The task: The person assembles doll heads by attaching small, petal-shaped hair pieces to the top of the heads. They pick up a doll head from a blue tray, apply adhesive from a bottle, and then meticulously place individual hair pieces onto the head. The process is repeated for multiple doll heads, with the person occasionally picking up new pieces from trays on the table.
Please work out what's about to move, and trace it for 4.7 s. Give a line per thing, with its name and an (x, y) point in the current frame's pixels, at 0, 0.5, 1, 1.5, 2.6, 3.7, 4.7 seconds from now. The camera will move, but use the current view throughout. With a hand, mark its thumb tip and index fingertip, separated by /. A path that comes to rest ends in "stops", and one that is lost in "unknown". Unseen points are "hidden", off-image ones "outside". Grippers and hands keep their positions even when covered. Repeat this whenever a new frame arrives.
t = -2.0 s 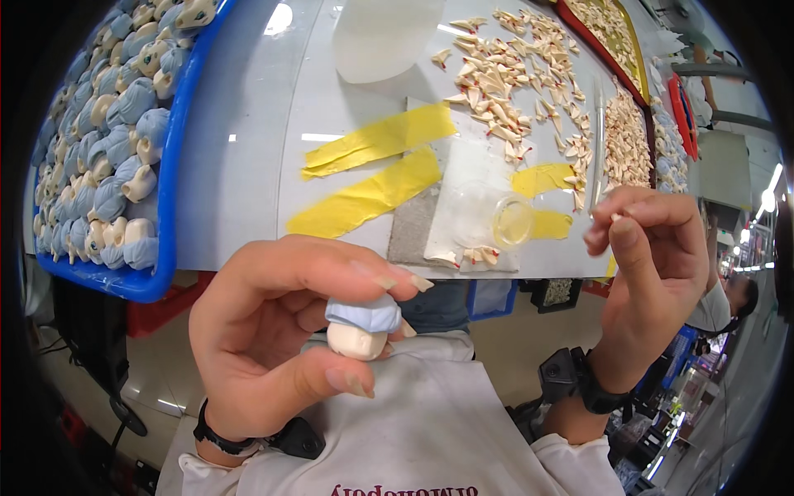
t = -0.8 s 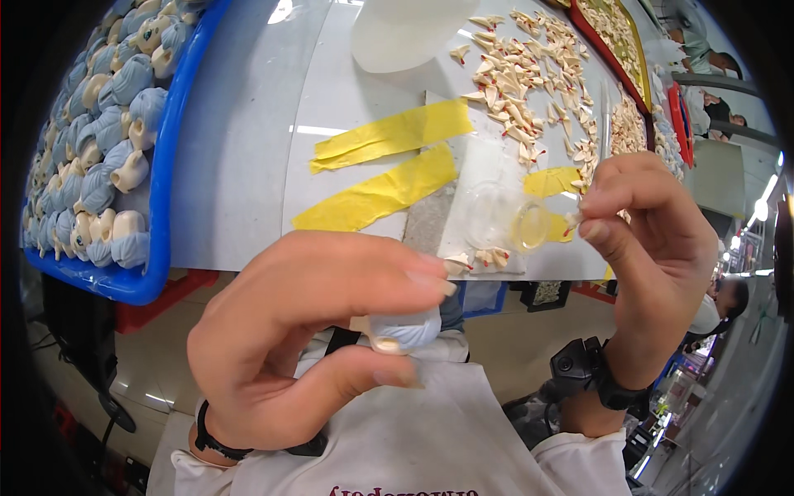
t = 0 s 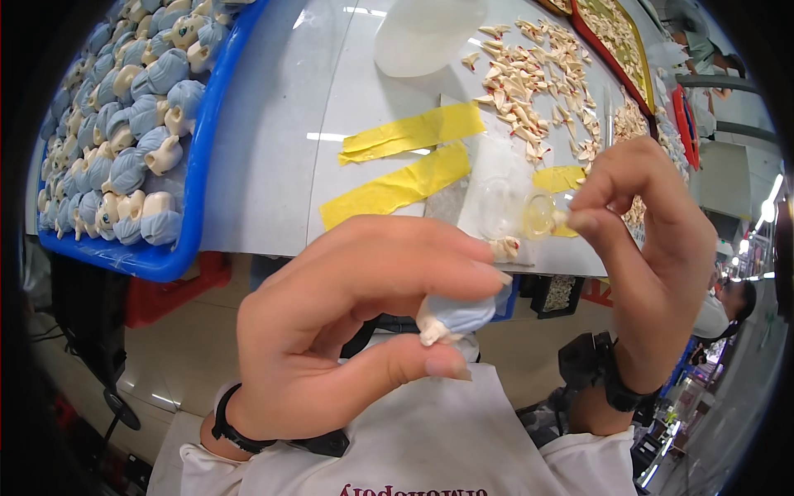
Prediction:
blue-haired doll head: (455, 315) (492, 346) (469, 319) (424, 291) (424, 316) (437, 284) (430, 280)
small pointed cream piece with red tip: (560, 218) (510, 360) (494, 328) (409, 315) (447, 318) (466, 286) hidden
small pointed cream piece with red tip: hidden hidden hidden hidden (599, 165) (611, 192) (551, 212)
left hand: (461, 389)/(460, 280) (513, 417)/(485, 302) (507, 408)/(464, 264) (463, 362)/(422, 241) (452, 337)/(442, 272) (468, 336)/(446, 235) (456, 371)/(439, 331)
right hand: (584, 221)/(602, 208) (506, 357)/(538, 334) (667, 243)/(676, 236) (621, 188)/(624, 171) (615, 167)/(618, 158) (615, 194)/(627, 181) (565, 223)/(583, 212)

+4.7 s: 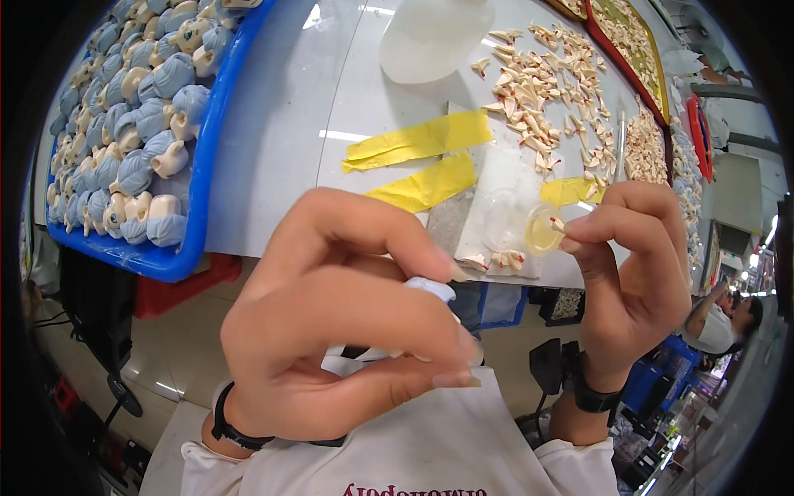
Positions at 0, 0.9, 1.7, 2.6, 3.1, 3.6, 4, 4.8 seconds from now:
blue-haired doll head: (429, 293) (473, 330) hidden hidden hidden hidden hidden hidden
blue-haired doll head: hidden hidden hidden hidden hidden (90, 151) (413, 344) (484, 338)
small pointed cream piece with red tip: (558, 226) (524, 352) hidden hidden hidden hidden hidden hidden
small pointed cream piece with red tip: hidden hidden hidden hidden hidden hidden (618, 223) (537, 365)
left hand: (451, 384)/(433, 346) (525, 396)/(442, 246) (501, 353)/(525, 322) (129, 106)/(128, 55) outside (96, 231)/(85, 122) (439, 433)/(410, 305) (509, 438)/(477, 282)
right hand: (572, 238)/(590, 228) (507, 364)/(554, 352) (468, 400)/(511, 261) (653, 218)/(655, 204) (690, 214)/(688, 205) (685, 252)/(692, 244) (628, 231)/(642, 216) (541, 349)/(578, 332)

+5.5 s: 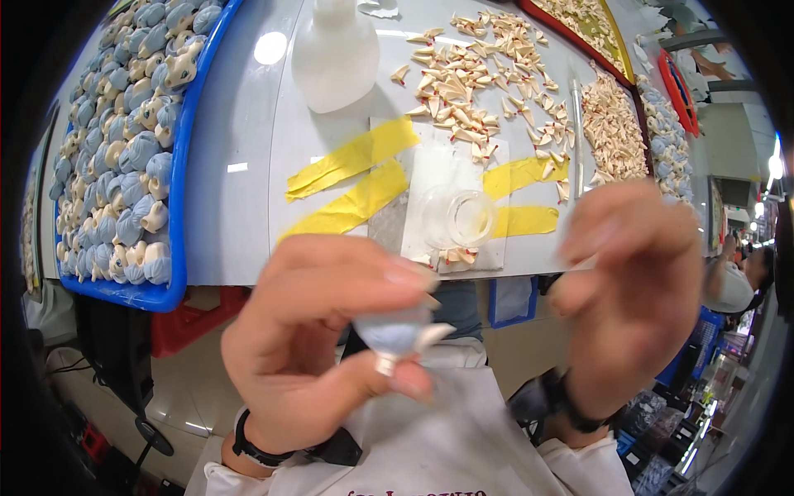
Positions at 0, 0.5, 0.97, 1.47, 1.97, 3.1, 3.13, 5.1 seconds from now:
blue-haired doll head: (392, 332) (314, 298) (340, 312) (319, 309) (342, 322) (348, 332) (346, 323) hidden
small pointed cream piece with red tip: (432, 335) (309, 307) (334, 304) (309, 307) hidden (319, 328) (318, 318) hidden
small pointed cream piece with red tip: hidden hidden hidden (589, 131) hidden (489, 220) (488, 220) hidden
left hand: (441, 415)/(384, 289) (371, 371)/(292, 215) (394, 378)/(330, 234) (372, 366)/(312, 238) (393, 406)/(305, 296) (356, 416)/(322, 306) (362, 411)/(328, 299) (112, 163)/(99, 119)
right hand: (551, 274)/(596, 241) (561, 170)/(564, 157) (561, 149)/(567, 144) (597, 153)/(600, 134) (612, 228)/(626, 212) (530, 226)/(524, 216) (527, 226)/(524, 215) (637, 193)/(638, 172)

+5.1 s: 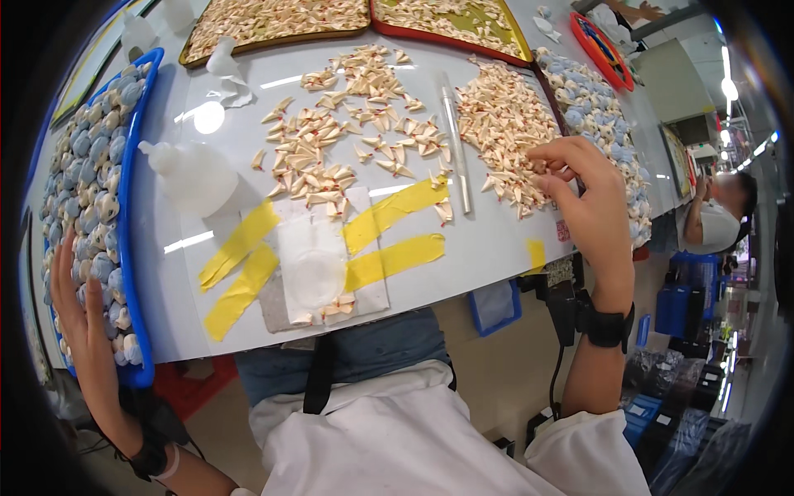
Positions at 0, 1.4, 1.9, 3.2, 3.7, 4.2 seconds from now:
blue-haired doll head: hidden (146, 392) (233, 400) (252, 378) (294, 394) (296, 361)
small pointed cream piece with red tip: hidden hidden hidden (343, 275) (295, 405) (314, 399)
left hand: (88, 276)/(69, 240) (160, 441)/(153, 399) (253, 445)/(228, 383) (277, 436)/(241, 349) (321, 421)/(279, 365) (311, 395)/(282, 369)
right hand: (552, 179)/(547, 156) (597, 181)/(598, 173) (532, 249)/(535, 235) (370, 268)/(357, 250) (309, 390)/(300, 390) (329, 383)/(314, 390)

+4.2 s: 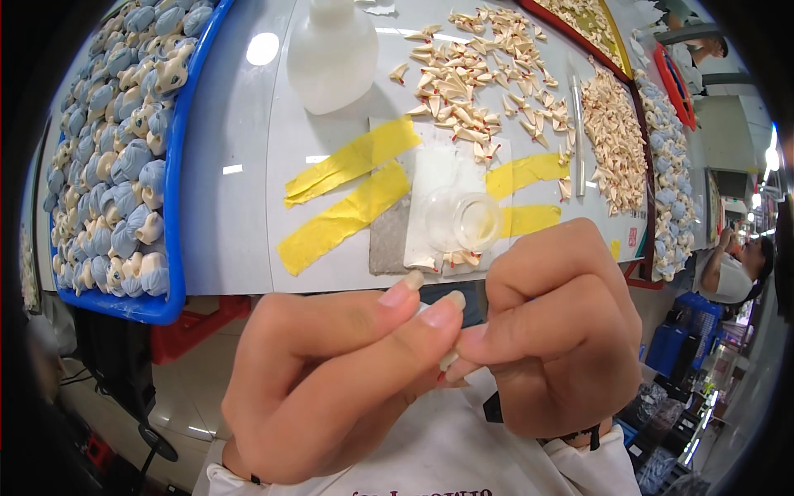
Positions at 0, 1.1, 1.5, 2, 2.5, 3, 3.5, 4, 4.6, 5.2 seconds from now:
blue-haired doll head: (424, 312) (379, 327) (382, 332) (372, 333) (364, 327) (404, 350) (419, 364) (688, 208) hidden hidden
small pointed cream piece with red tip: (449, 361) (390, 345) (366, 349) (340, 335) (333, 341) hidden hidden hidden hidden hidden
small pointed cream piece with red tip: hidden (551, 161) (597, 183) (584, 193) (490, 215) (471, 355) (441, 354) hidden hidden hidden
left hand: (417, 356)/(429, 320) (412, 360)/(361, 289) (451, 410)/(371, 279) (417, 380)/(361, 306) (418, 402)/(358, 312) (455, 437)/(387, 300) (460, 423)/(405, 322) (127, 241)/(78, 173) (79, 180)/(72, 137) (102, 109)/(106, 80)
right hand: (455, 343)/(473, 349) (572, 160)/(575, 151) (614, 203)/(610, 163) (591, 201)/(593, 174) (517, 230)/(526, 213) (475, 369)/(502, 353) (464, 366)/(491, 345) (681, 204)/(693, 183) (630, 161)/(631, 146) (642, 153)/(637, 140)

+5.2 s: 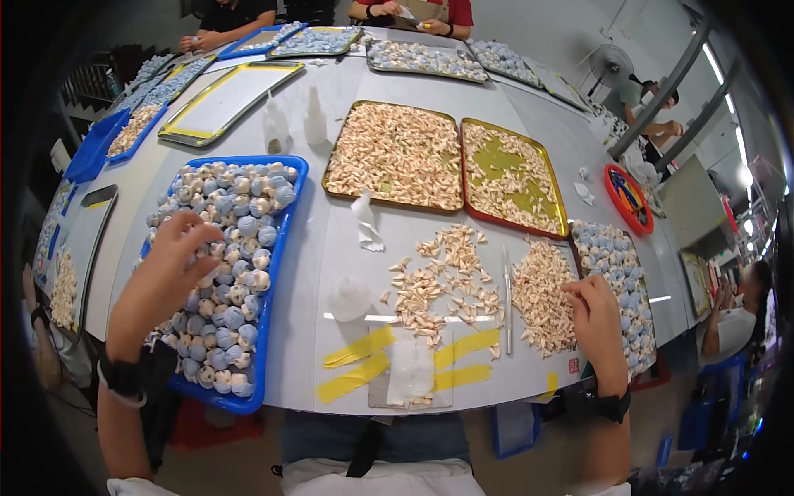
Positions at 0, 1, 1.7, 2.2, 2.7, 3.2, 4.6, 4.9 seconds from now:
blue-haired doll head: hidden (172, 311) (360, 432) (366, 423) (388, 435) (399, 447) (356, 424) (333, 420)
small pointed cream piece with red tip: hidden hidden (480, 370) (430, 378) (407, 447) (410, 446) (340, 420) (348, 420)
left hand: (210, 262)/(212, 242) (174, 323)/(168, 294) (372, 460)/(361, 423) (381, 459)/(362, 406) (407, 472)/(384, 415) (412, 472)/(394, 432) (374, 443)/(348, 401) (367, 440)/(343, 406)
right hand: (578, 300)/(572, 291) (595, 295)/(597, 294) (493, 371)/(495, 363) (446, 374)/(443, 363) (403, 457)/(423, 433) (411, 441)/(420, 438) (509, 308)/(505, 299) (516, 344)/(510, 334)

